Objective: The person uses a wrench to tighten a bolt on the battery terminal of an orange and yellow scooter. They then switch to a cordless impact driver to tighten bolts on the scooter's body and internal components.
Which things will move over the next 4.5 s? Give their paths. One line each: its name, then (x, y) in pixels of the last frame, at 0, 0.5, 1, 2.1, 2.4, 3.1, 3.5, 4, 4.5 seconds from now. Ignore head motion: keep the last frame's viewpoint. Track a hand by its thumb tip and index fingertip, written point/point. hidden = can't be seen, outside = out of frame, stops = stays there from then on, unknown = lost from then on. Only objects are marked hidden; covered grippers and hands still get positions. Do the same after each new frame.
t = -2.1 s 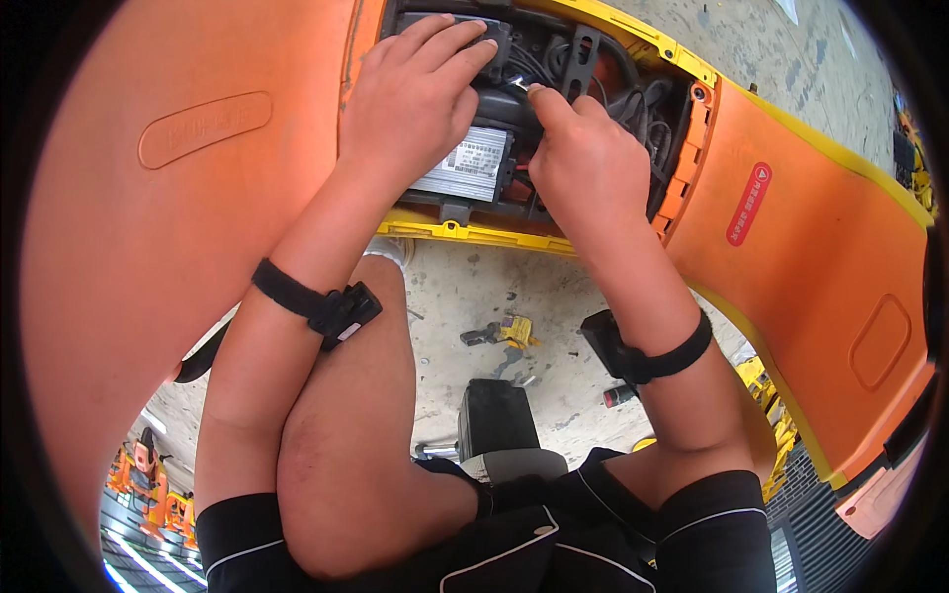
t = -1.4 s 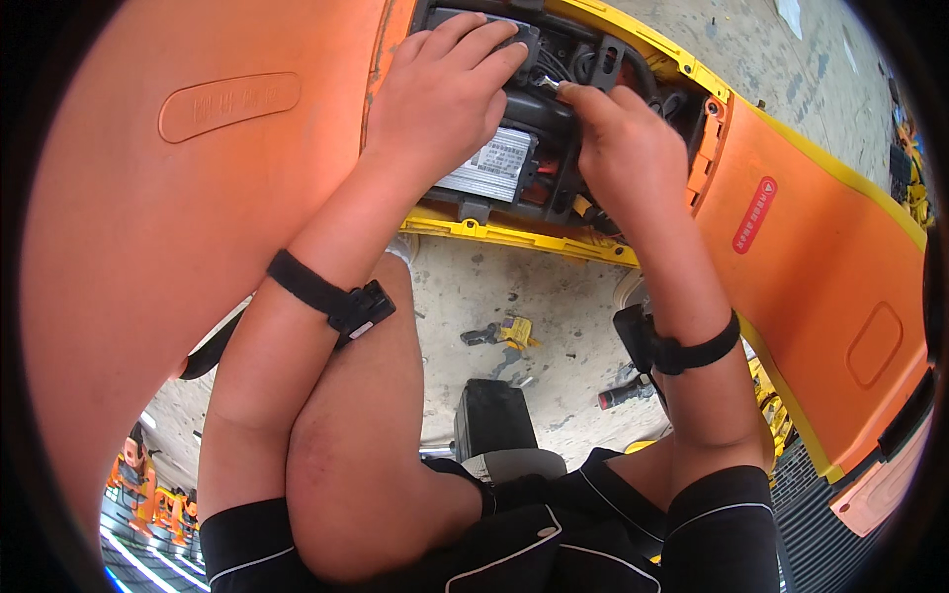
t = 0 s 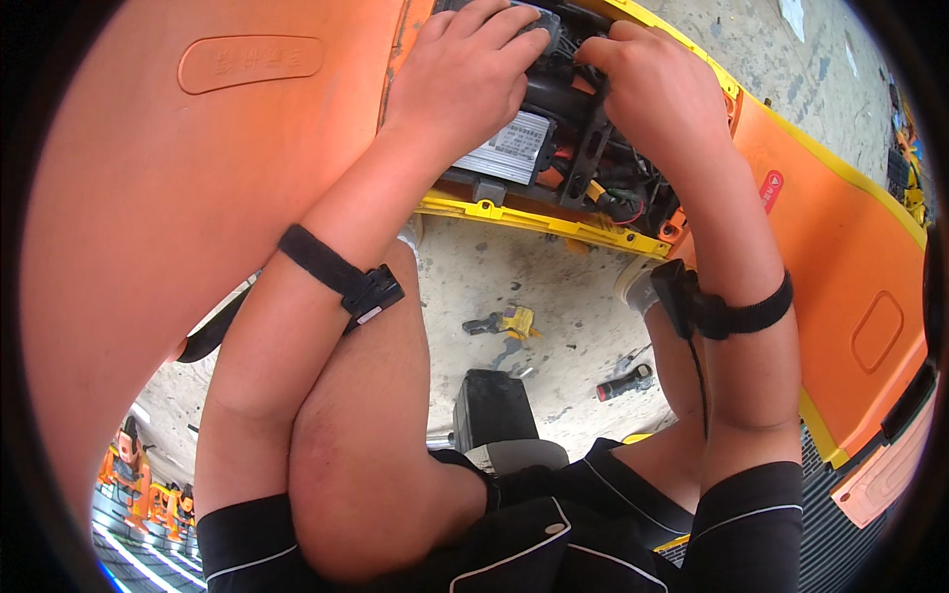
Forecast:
silver combination wrench: (575, 62) (581, 60) (585, 60) (589, 46) (590, 66) (585, 89) (575, 89) (560, 89) (556, 77)
right hand: (601, 68)/(598, 63) (603, 74)/(598, 55) (623, 67)/(600, 54) (623, 48)/(599, 37) (614, 72)/(601, 52) (602, 105)/(609, 105) (587, 105)/(595, 107) (568, 110)/(580, 109) (556, 126)/(563, 88)

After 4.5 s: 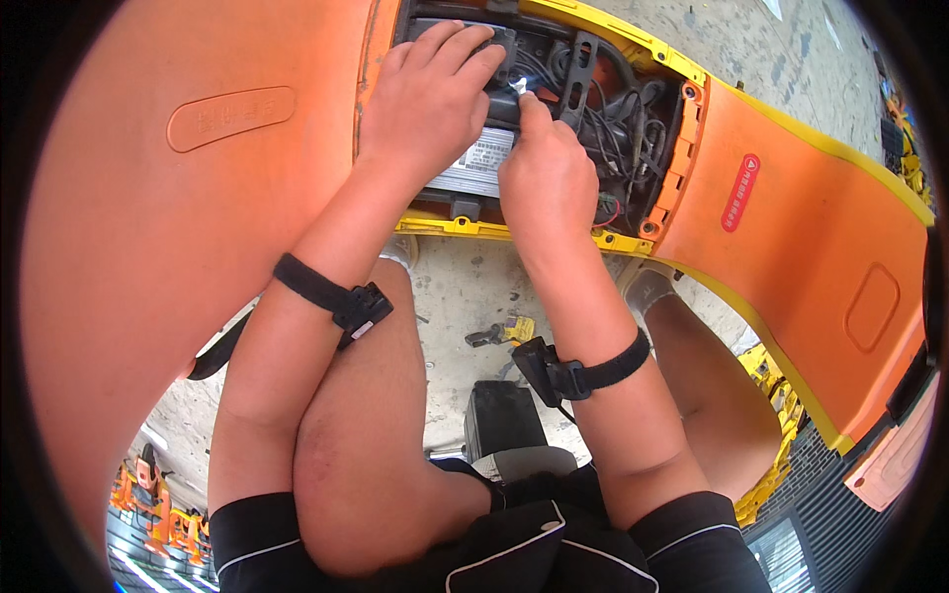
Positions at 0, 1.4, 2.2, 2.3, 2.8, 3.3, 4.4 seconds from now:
silver combination wrench: (522, 89) (525, 130) (525, 115) (529, 116) (550, 116) (538, 128) (564, 97)
right hand: (527, 137)/(531, 99) (546, 158)/(561, 138) (541, 188)/(542, 144) (543, 182)/(545, 139) (563, 153)/(563, 138) (562, 162)/(548, 174) (600, 108)/(596, 117)

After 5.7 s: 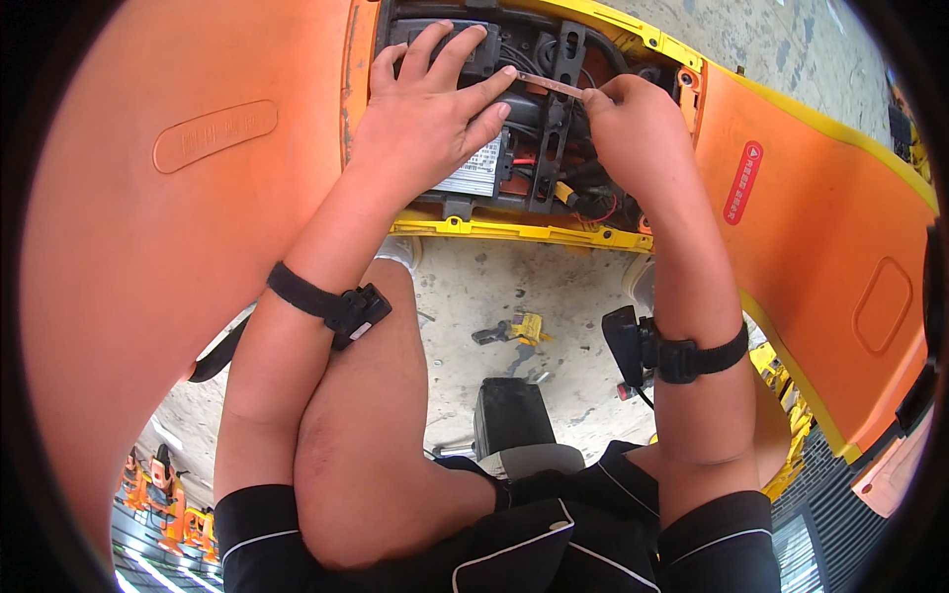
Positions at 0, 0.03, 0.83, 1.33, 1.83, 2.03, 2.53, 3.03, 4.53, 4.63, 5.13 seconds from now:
silver combination wrench: (558, 86) (557, 86) (563, 58) (568, 65) (564, 49) (578, 62) (553, 112) (534, 114) (519, 119) (519, 118) (548, 107)
left hand: (496, 105)/(508, 73) (497, 105)/(509, 73) (503, 103)/(519, 68) (496, 103)/(503, 43) stops
right hand: (599, 95)/(600, 101) (599, 93)/(601, 98) (601, 52)/(604, 54) (600, 55)/(604, 60) (600, 33)/(603, 40) (621, 55)/(623, 64) (579, 131)/(578, 134) (549, 144)/(545, 153) (524, 149)/(526, 166) (526, 147)/(527, 166) (568, 125)/(575, 140)

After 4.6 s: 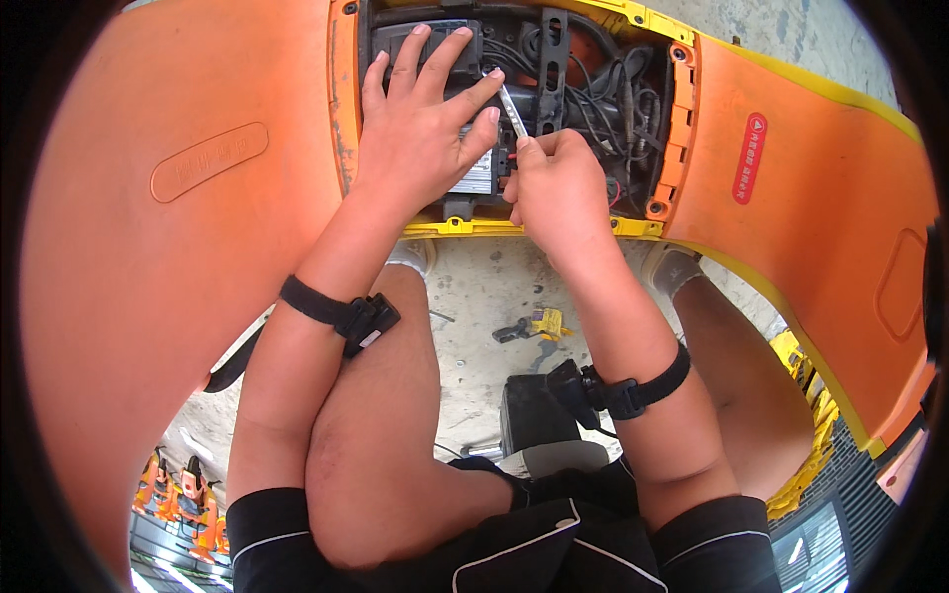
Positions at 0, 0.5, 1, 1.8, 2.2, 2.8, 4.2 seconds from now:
silver combination wrench: (512, 113) (538, 98) (516, 118) (510, 114) (508, 113) (521, 107) (508, 108)
right hand: (521, 141)/(526, 160) (560, 114)/(571, 129) (522, 143)/(527, 164) (513, 143)/(522, 160) (512, 142)/(519, 158) (533, 131)/(545, 144) (511, 140)/(520, 155)

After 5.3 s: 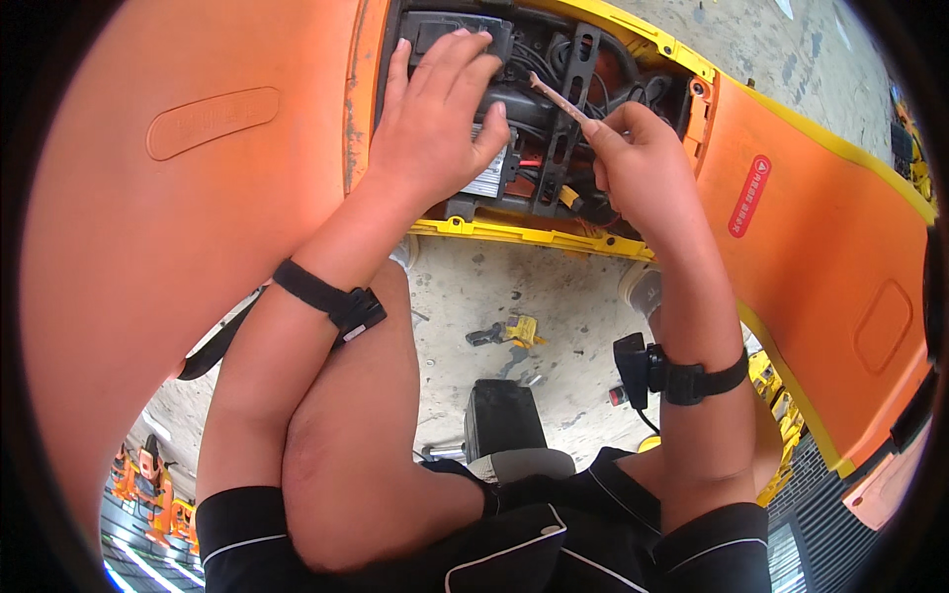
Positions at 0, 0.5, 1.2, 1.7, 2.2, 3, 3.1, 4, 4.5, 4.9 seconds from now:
silver combination wrench: (564, 104) (563, 94) (560, 95) (554, 102) (562, 84) (561, 70) (563, 59) (561, 72) (584, 118) (615, 167)
right hand: (588, 123)/(599, 143) (595, 102)/(601, 124) (590, 102)/(593, 124) (579, 119)/(585, 138) (594, 85)/(600, 102) (594, 58)/(609, 66) (599, 46)/(611, 54) (595, 61)/(608, 72) (628, 123)/(626, 148) (617, 181)/(627, 193)

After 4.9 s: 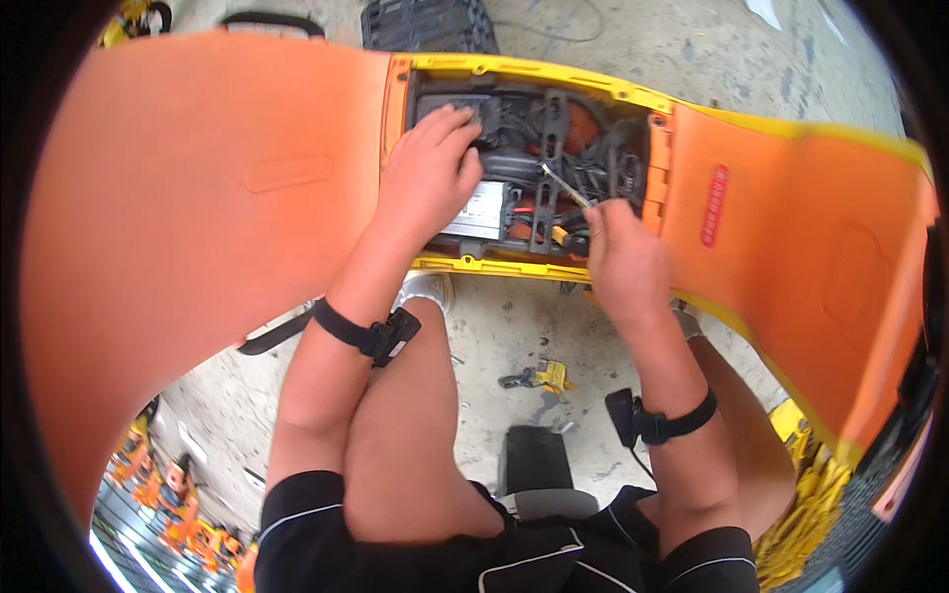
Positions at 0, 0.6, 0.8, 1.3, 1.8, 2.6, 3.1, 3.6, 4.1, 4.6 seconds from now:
silver combination wrench: (571, 190) (788, 556) outside (822, 491) (658, 401) (660, 388) (660, 388) (660, 388) hidden hidden
black cordless impact driver: (675, 430) (675, 430) (675, 430) (675, 430) (675, 430) (675, 430) (675, 430) (668, 425) (784, 523) outside
small metal driver bit: hidden hidden (691, 418) (691, 418) (691, 418) (701, 419) (707, 419) (710, 455) (711, 527) outside
left hand: (465, 139)/(467, 120) (518, 449)/(551, 290) (630, 536)/(712, 474) (513, 296)/(525, 332) (469, 355)/(462, 334) (489, 423)/(484, 387) (500, 406)/(496, 374) (514, 374)/(512, 346) (727, 578)/(761, 510) outside/(653, 544)
right hand: (591, 207)/(605, 217) (768, 538)/(741, 527) outside (809, 487)/(805, 475) (641, 401)/(637, 400) (664, 390)/(664, 390) (677, 409)/(680, 410) (659, 418)/(663, 432) (758, 530)/(783, 499) outside/(709, 590)

